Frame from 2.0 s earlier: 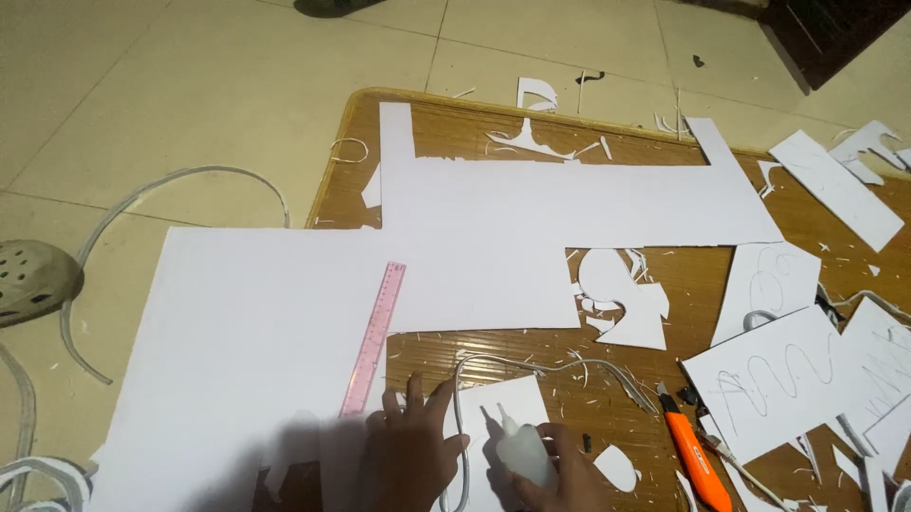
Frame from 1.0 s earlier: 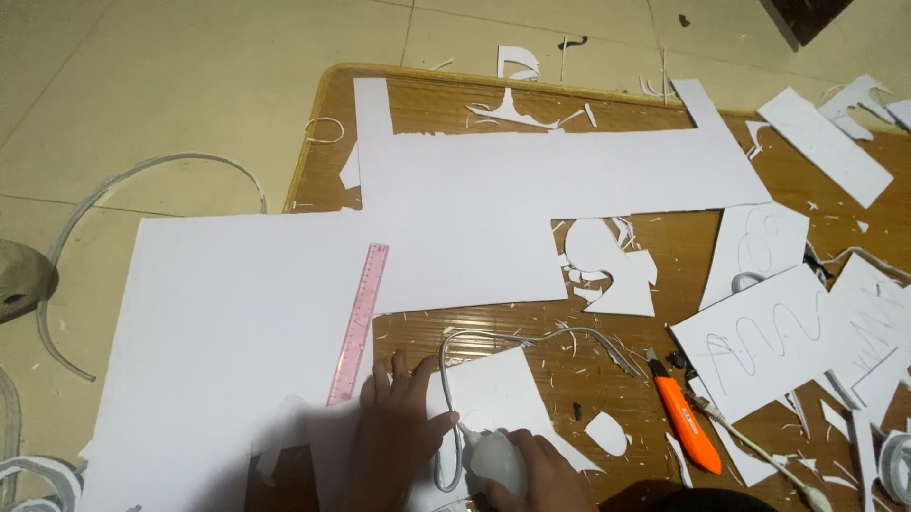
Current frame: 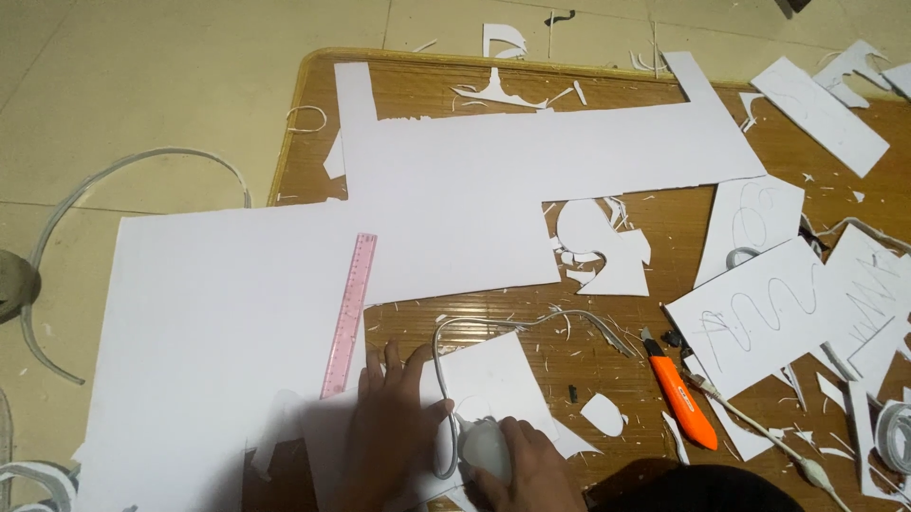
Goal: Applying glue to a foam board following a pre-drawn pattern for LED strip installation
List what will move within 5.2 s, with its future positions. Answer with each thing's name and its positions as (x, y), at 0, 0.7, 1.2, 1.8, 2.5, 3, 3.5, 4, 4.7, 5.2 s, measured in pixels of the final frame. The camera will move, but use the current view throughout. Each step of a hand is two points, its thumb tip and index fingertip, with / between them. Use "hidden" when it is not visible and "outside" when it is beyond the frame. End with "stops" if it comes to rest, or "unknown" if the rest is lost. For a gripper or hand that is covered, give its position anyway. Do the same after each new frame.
translucent glue bottle: (484, 449) (486, 447) (486, 453) (485, 455) (534, 435) (534, 374) (546, 357) (499, 351) (476, 351) (476, 351)
flexible grey-white LED strip: (437, 346) (438, 345) (436, 346) (437, 346) (435, 346) (426, 345) (426, 345) (403, 322) stops
small white foam board with drawn pattern: (433, 421) (433, 421) (433, 421) (433, 421) (433, 421) (433, 421) (433, 421) (397, 394) stops
left hand: (444, 407)/(423, 347) (445, 406)/(426, 347) (446, 408)/(426, 347) (445, 408)/(423, 348) (443, 406)/(424, 345) (415, 388)/(401, 363) (411, 370)/(390, 357) (402, 338)/(378, 332) (437, 364)/(384, 323) (432, 366)/(387, 328)
right hand: (476, 475)/(506, 424) (477, 479)/(500, 430) (473, 479)/(498, 437) (477, 481)/(497, 441) (515, 465)/(536, 422) (537, 388)/(538, 358) (560, 356)/(557, 354) (499, 342)/(504, 343) (467, 353)/(490, 336) (464, 355)/(491, 336)

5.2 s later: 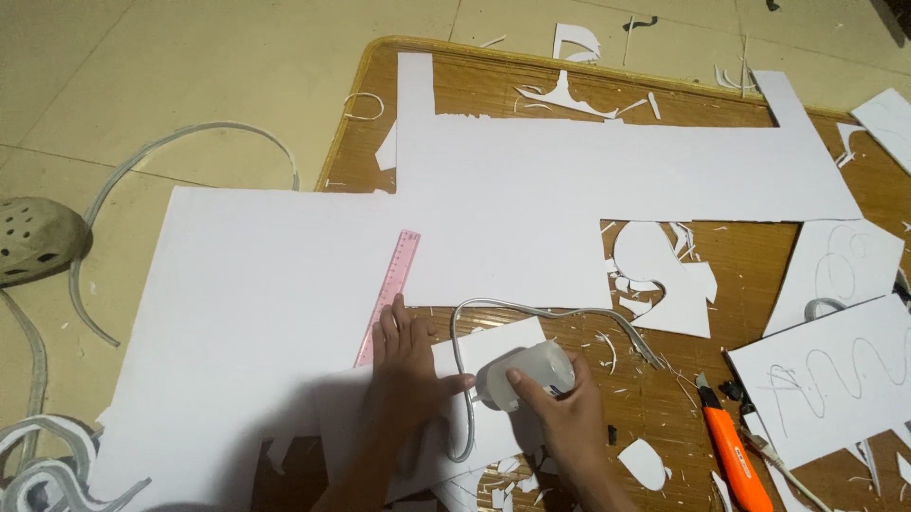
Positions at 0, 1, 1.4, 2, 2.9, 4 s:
translucent glue bottle: (525, 374) (524, 379) (524, 383) (523, 386) (519, 394) (517, 399)
right hand: (513, 378)/(542, 360) (505, 384)/(539, 365) (504, 389)/(537, 368) (503, 390)/(536, 372) (496, 401)/(529, 375) (495, 406)/(525, 377)

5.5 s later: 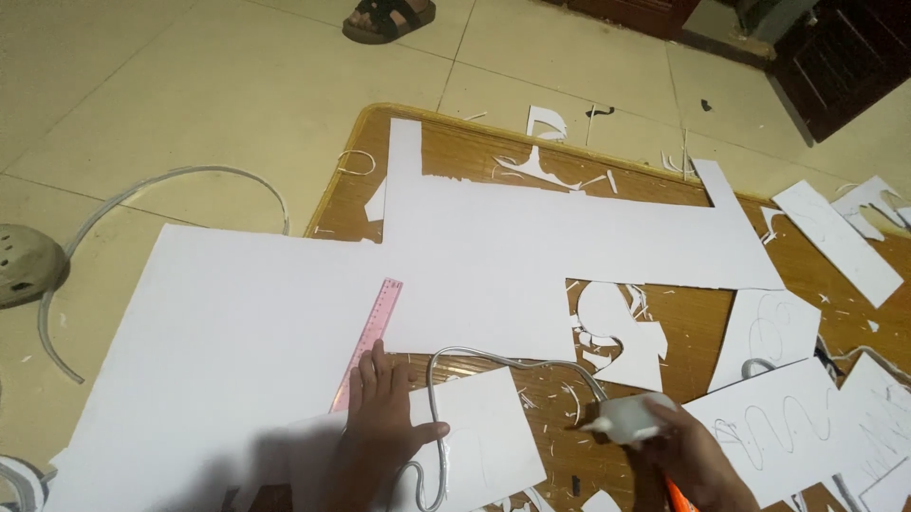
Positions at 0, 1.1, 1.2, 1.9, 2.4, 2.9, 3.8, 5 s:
translucent glue bottle: (629, 420) (671, 404) stops
flexible grey-white LED strip: (430, 381) (432, 384) (430, 384) (431, 385) (436, 400) (435, 404) (436, 418) (436, 419)
left hand: (445, 431)/(410, 381) (451, 432)/(412, 381) (441, 432)/(410, 377) (445, 440)/(421, 365) (446, 441)/(433, 372) (449, 435)/(431, 376) (443, 433)/(455, 400) (442, 438)/(453, 394)
right hand: (653, 402)/(630, 401) (726, 405)/(676, 397) (739, 448)/(710, 438) (475, 395)/(472, 383) (466, 435)/(467, 389) (458, 438)/(469, 421) (451, 478)/(451, 465) (459, 468)/(448, 470)

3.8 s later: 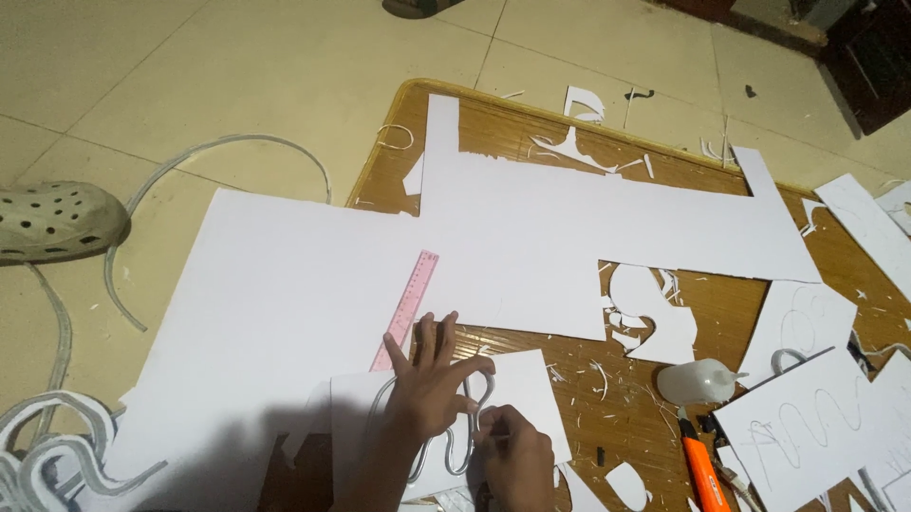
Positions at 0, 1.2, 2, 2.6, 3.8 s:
right hand: (482, 443)/(482, 431) (490, 434)/(479, 436) (490, 434)/(478, 433) (478, 422)/(496, 399) (485, 459)/(482, 438)

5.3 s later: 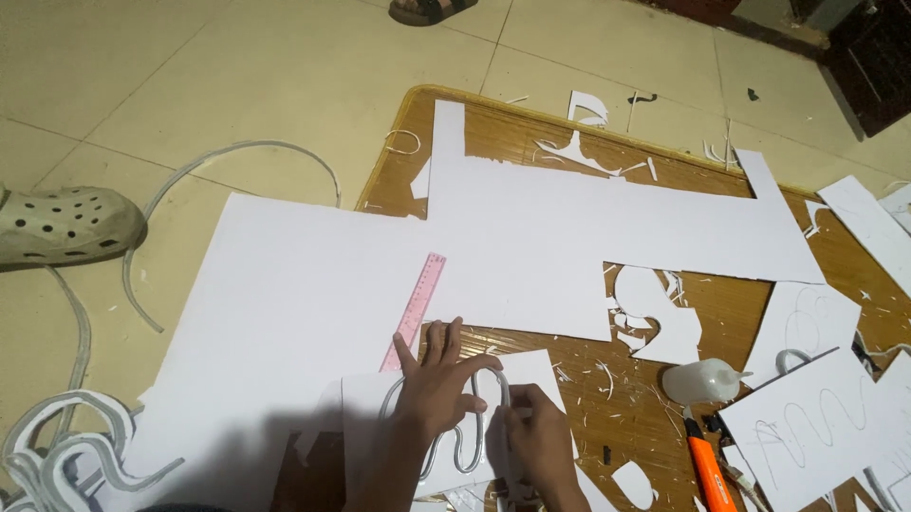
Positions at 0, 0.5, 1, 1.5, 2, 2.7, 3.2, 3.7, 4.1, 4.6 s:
right hand: (507, 415)/(509, 399) (493, 424)/(489, 411) (490, 421)/(489, 412) (486, 417)/(487, 413) (488, 418)/(493, 416) (483, 418)/(507, 426) (480, 429)/(511, 438) (476, 447)/(479, 454) (480, 445)/(481, 454) (464, 444)/(473, 458)

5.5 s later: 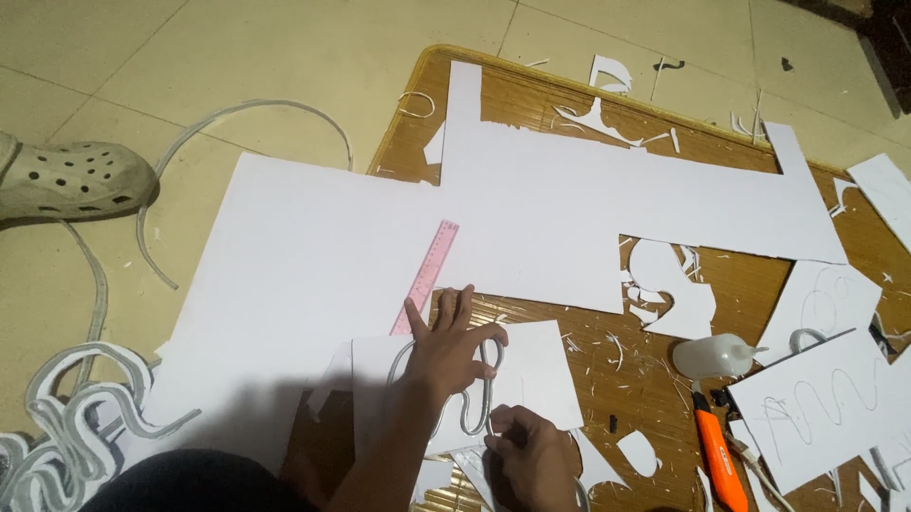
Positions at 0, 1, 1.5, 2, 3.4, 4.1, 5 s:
flexible grey-white LED strip: (483, 357) (503, 389) (503, 389) (506, 389) (496, 382) (503, 386) (508, 383)
small white foam board with drawn pattern: (464, 390) (485, 401) stops
left hand: (489, 371)/(498, 343) (474, 371)/(467, 356) (470, 467)/(482, 483) (487, 472)/(498, 460) (498, 456)/(488, 434) (496, 479)/(491, 461) (502, 466)/(494, 425)
right hand: (492, 445)/(494, 427) (641, 507)/(676, 488) (655, 505)/outside outside/(583, 492) (520, 461)/(522, 463) (529, 448)/(505, 421) (520, 428)/(509, 408)

